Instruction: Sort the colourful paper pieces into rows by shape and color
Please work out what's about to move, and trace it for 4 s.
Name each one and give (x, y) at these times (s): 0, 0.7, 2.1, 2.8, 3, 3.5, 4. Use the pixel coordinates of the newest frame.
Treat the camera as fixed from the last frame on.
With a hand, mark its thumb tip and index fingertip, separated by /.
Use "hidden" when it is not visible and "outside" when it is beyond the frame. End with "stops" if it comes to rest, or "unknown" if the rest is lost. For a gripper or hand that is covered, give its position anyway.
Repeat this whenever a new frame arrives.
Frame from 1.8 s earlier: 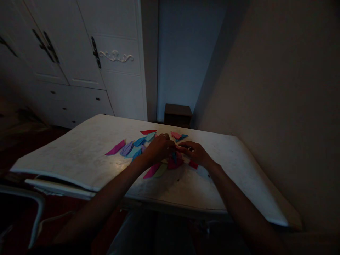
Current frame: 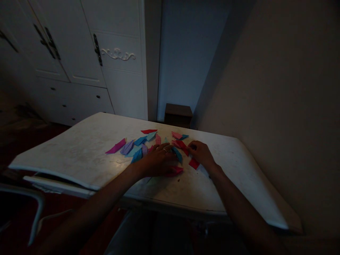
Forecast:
teal paper boat: (177, 154) (179, 150) (175, 147) (181, 149) stops
left hand: (174, 171)/(178, 160) (174, 175)/(180, 155) (177, 183)/(182, 169) (175, 168)/(176, 158) (176, 170)/(176, 161) (165, 159)/(166, 151) (136, 147)/(132, 145)
right hand: (188, 147)/(188, 150) (183, 151)/(186, 151) (179, 153)/(176, 145) (183, 149)/(179, 145) (182, 150)/(178, 145) (186, 144)/(185, 142) (184, 141)/(185, 138)

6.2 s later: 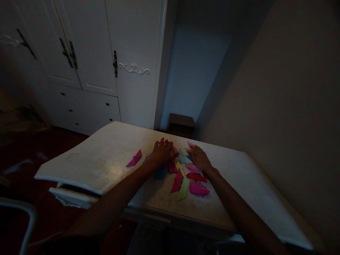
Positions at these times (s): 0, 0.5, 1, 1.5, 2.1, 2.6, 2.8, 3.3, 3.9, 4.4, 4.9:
left hand: (178, 153)/(173, 143) (160, 146)/(153, 136) (148, 135)/(146, 132) (162, 156)/(162, 153) (155, 150)/(154, 147) (149, 151)/(152, 149) (143, 152)/(145, 150) (144, 164)/(144, 166) (138, 161)/(139, 160) (136, 154)/(135, 151) (132, 155)/(129, 152)
right hand: (188, 151)/(187, 147) (170, 146)/(172, 141) (163, 140)/(162, 138) (180, 151)/(178, 149) (184, 153)/(181, 151) (184, 153)/(183, 149) (185, 152)/(184, 149) (184, 154)/(182, 151) (181, 157)/(177, 153) stops

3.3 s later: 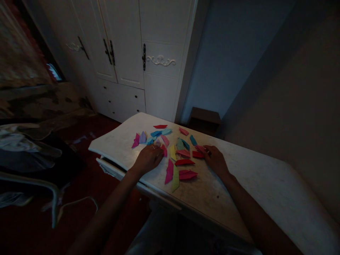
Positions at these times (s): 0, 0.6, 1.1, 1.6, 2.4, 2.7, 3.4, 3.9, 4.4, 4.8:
pink paper boat: (200, 148) (194, 146) stops
left hand: (162, 153)/(163, 155) (158, 149)/(158, 148) (157, 143)/(156, 141) (153, 143)/(151, 140) (157, 138)/(157, 137) (161, 133)/(162, 132) (160, 130)/(162, 129) (162, 127)/(162, 125) (164, 125)/(162, 122) (160, 121)/(160, 120)

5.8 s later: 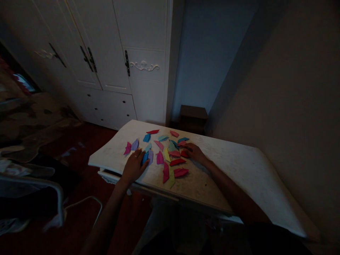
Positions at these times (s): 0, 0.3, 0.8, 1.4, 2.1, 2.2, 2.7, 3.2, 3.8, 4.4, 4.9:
short red paper boat: (184, 154) (184, 154) hidden hidden hidden hidden hidden hidden (190, 158) (184, 151) (184, 151)
long dark pink paper boat: (166, 172) (166, 172) (166, 172) (166, 172) (166, 172) (166, 172) (166, 172) (166, 172) (167, 166) (157, 162) (159, 166)
pink paper boat: (183, 145) (180, 141) (177, 137) stops
small magenta paper boat: (160, 158) (160, 158) (160, 158) (160, 158) (161, 160) (161, 160) (153, 160) stops
left hand: (148, 161)/(146, 152) (147, 161)/(147, 151) (148, 162)/(148, 155) (152, 171)/(154, 159) (156, 178)/(161, 165) (156, 177)/(161, 165) (153, 173)/(154, 167) (152, 171)/(153, 163) (168, 182)/(172, 171) (161, 171)/(162, 166) (210, 192)/(208, 195)
right hand: (184, 149)/(179, 146) (174, 142)/(172, 141) (171, 155)/(172, 155) (164, 150)/(164, 150) (169, 155)/(167, 150) (170, 154)/(167, 150) (176, 149)/(174, 146) (169, 144)/(168, 139) (192, 161)/(189, 158) (190, 157)/(187, 155) (218, 177)/(214, 176)

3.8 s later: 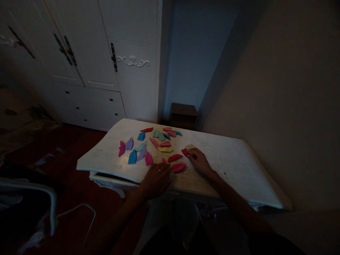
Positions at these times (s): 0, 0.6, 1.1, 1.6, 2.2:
short red paper boat: (186, 153) (180, 146) stops
long dark pink paper boat: (165, 162) (155, 159) (157, 163) stops
left hand: (168, 178)/(171, 167) (160, 168)/(161, 162) (208, 182)/(206, 185) (207, 175)/(206, 178) (207, 177)/(207, 179)
right hand: (188, 155)/(186, 153) (186, 151)/(183, 150) (214, 167)/(210, 168) (228, 168)/(224, 168) (227, 169)/(224, 169)

